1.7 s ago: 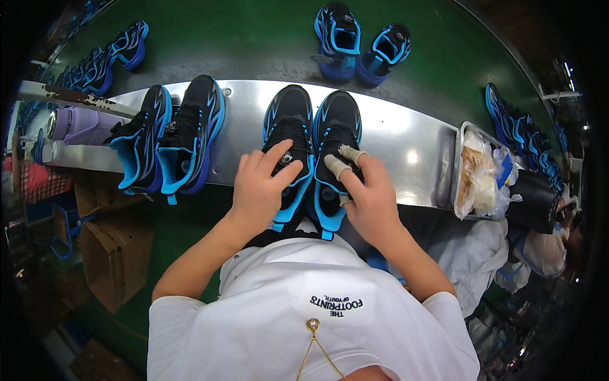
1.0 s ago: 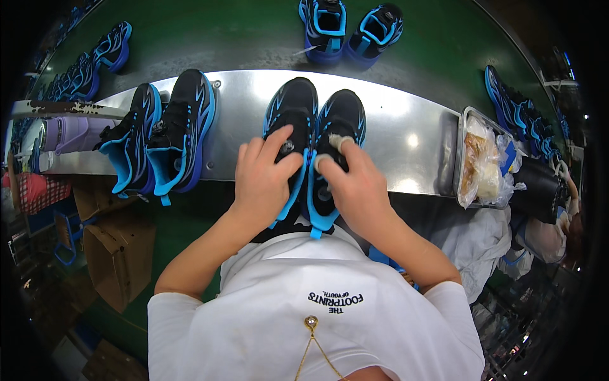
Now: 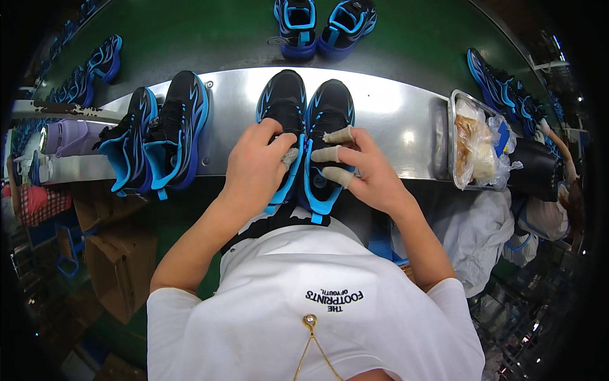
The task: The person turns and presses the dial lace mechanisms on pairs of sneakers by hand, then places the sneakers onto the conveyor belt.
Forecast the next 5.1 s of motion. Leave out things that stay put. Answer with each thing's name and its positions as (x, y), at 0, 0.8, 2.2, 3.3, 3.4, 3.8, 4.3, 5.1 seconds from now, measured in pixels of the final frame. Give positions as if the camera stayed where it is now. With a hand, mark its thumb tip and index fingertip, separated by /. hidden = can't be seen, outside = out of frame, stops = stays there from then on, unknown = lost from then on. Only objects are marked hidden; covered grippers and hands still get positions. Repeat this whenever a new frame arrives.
left hand: (278, 157)/(291, 141) (277, 157)/(292, 133) (272, 155)/(285, 132) (317, 181)/(329, 177) (319, 176)/(330, 171) stops
right hand: (325, 172)/(321, 158) (323, 174)/(318, 151) (325, 170)/(325, 148) (322, 169)/(313, 138) (322, 166)/(313, 134) (325, 160)/(312, 131) (323, 162)/(316, 136) (324, 161)/(317, 126)

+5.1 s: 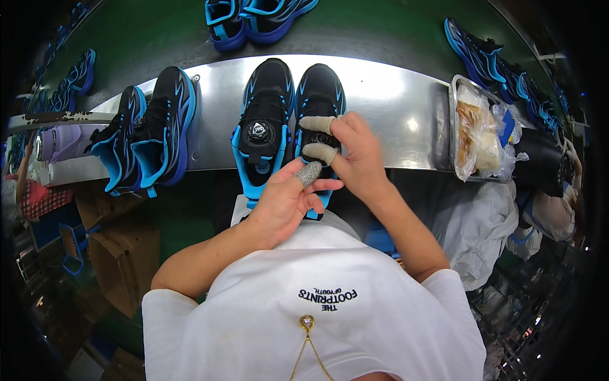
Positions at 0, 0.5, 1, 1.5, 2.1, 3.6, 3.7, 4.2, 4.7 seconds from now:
black and blue sneaker: (263, 129) (263, 129) (260, 130) (260, 130) (263, 131) outside stops
black and blue sneaker: (319, 133) (316, 132) (318, 137) (318, 136) (321, 138) (341, 5) stops
black and blue sneaker: (121, 140) (121, 140) (121, 140) (121, 140) (121, 140) (121, 140) (121, 140) (122, 145) (156, 107)
black and blue sneaker: (166, 129) (166, 129) (166, 129) (166, 129) (166, 129) (166, 129) (166, 129) (166, 129) (214, 130)
left hand: (314, 166)/(324, 160) (317, 171)/(328, 167) (263, 150)/(273, 127) (266, 158)/(269, 125) (270, 148)/(269, 116) (303, 141)/(314, 122) (306, 157)/(315, 145) (133, 179)/(121, 166) (163, 161)/(154, 153)
right hand: (319, 153)/(310, 116) (313, 151)/(311, 116) (292, 94)/(287, 75) (275, 92)/(271, 72) (278, 88)/(273, 71) (315, 122)/(301, 91) (297, 152)/(283, 112) (203, 184)/(188, 146) (235, 159)/(232, 143)

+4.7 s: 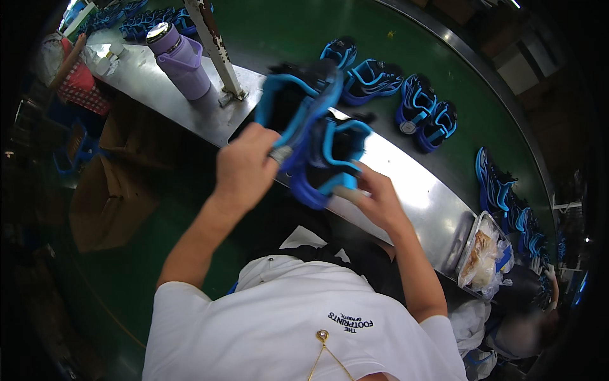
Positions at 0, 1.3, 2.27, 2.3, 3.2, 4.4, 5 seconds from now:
black and blue sneaker: (297, 107) (362, 170) (369, 178) (371, 178) (374, 179) stops
black and blue sneaker: (331, 160) (386, 203) (394, 211) (395, 210) (401, 210) (407, 211) (411, 213)
left hand: (279, 152)/(278, 140) (359, 194)/(370, 148) (377, 195)/(388, 189) (377, 194)/(387, 189) (381, 198)/(393, 190) (371, 188)/(385, 178) (368, 187)/(388, 173)
right hand: (337, 191)/(338, 178) (396, 216)/(410, 183) (413, 225)/(403, 203) (413, 226)/(403, 203) (392, 233)/(399, 204) (398, 223)/(398, 210) (398, 224)/(404, 202)

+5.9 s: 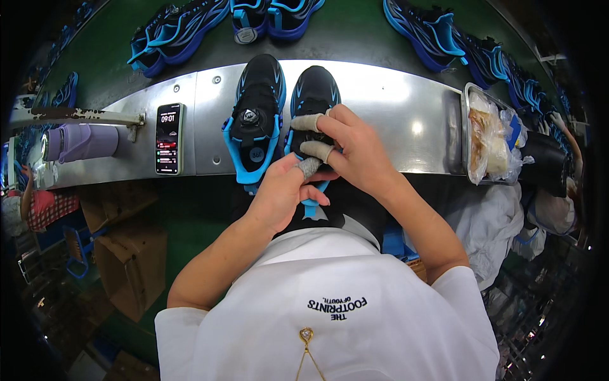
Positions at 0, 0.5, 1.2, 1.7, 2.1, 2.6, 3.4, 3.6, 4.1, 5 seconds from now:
left hand: (312, 161)/(326, 156) (314, 164)/(328, 153) (314, 162)/(326, 156) (312, 160)/(323, 154) (314, 164)/(325, 164) (304, 167)/(317, 161) (311, 182)/(317, 183) (252, 131)/(256, 104) (245, 142)/(258, 117) (253, 137)/(263, 105)
right hand: (313, 147)/(296, 112) (311, 154)/(296, 122) (310, 152)/(296, 128) (309, 146)/(296, 111) (303, 139)/(285, 117) (308, 153)/(293, 133) (305, 151)/(300, 112) (284, 91)/(287, 57) (242, 76)/(250, 53) (243, 74)/(248, 59)

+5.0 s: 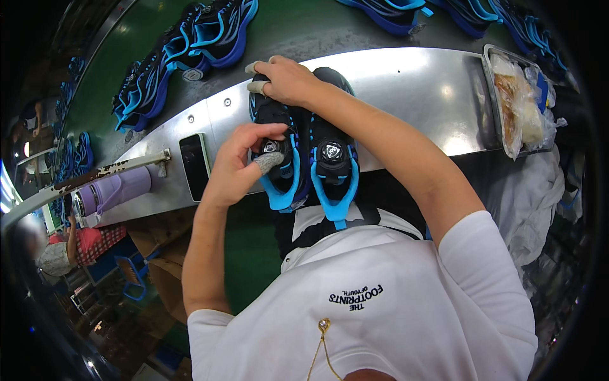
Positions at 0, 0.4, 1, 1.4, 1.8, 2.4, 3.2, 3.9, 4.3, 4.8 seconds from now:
black and blue sneaker: (278, 141) (282, 141) (282, 141) (281, 142) (280, 139) (281, 140) (283, 141) (270, 113) (255, 109) (253, 117)
black and blue sneaker: (333, 146) (333, 146) (333, 146) (333, 146) (333, 146) (333, 146) (336, 147) (326, 110) (297, 82) (306, 106)
left hand: (274, 158)/(276, 122) (280, 158)/(271, 129) (285, 155)/(275, 137) (287, 163)/(283, 146) (261, 152)/(260, 141) (271, 160)/(268, 144) (272, 162)/(284, 141) (318, 162)/(312, 139) (300, 126)/(296, 108) (313, 170)/(300, 153)
right hand: (250, 88)/(250, 70) (255, 88)/(254, 70) (258, 84)/(255, 69) (255, 88)/(253, 74) (281, 171)/(263, 118) (293, 162)/(276, 131) (344, 143)/(328, 120) (360, 126)/(344, 98) (392, 123)/(382, 111) (353, 58)/(354, 29)

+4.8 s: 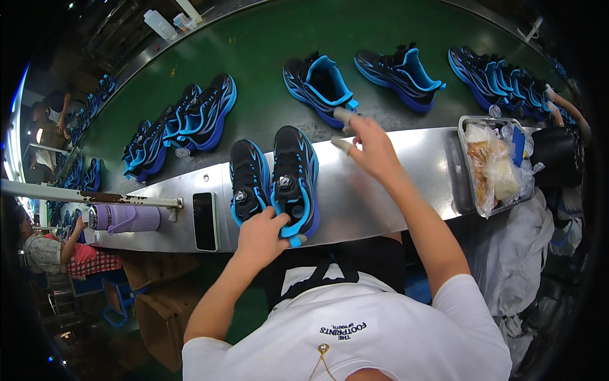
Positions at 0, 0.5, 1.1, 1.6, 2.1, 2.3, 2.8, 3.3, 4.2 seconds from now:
black and blue sneaker: (250, 189) (242, 87) (245, 102) stops
black and blue sneaker: (295, 184) (284, 77) stops
black and blue sneaker: (319, 90) (339, 85) (334, 147) (318, 205) (323, 206) (323, 205) (315, 199) (322, 194) (326, 192)
black and blue sneaker: (400, 79) (400, 79) (393, 127) (359, 191) (365, 192) (369, 190) (363, 192) (364, 195) (369, 200)
left hand: (296, 238)/(286, 223) (287, 104)/(286, 86) (343, 159)/(338, 153) (307, 243)/(304, 220) (315, 211)/(328, 185) (317, 228)/(338, 207) (315, 221)/(326, 201) (316, 211)/(323, 196) (328, 205)/(330, 195)
right hand: (335, 144)/(338, 118) (351, 112)/(355, 102) (394, 129)/(385, 112) (388, 220)/(380, 189) (375, 188)/(361, 170) (384, 210)/(373, 198) (334, 243)/(348, 208) (348, 231)/(352, 223) (356, 216)/(346, 205)

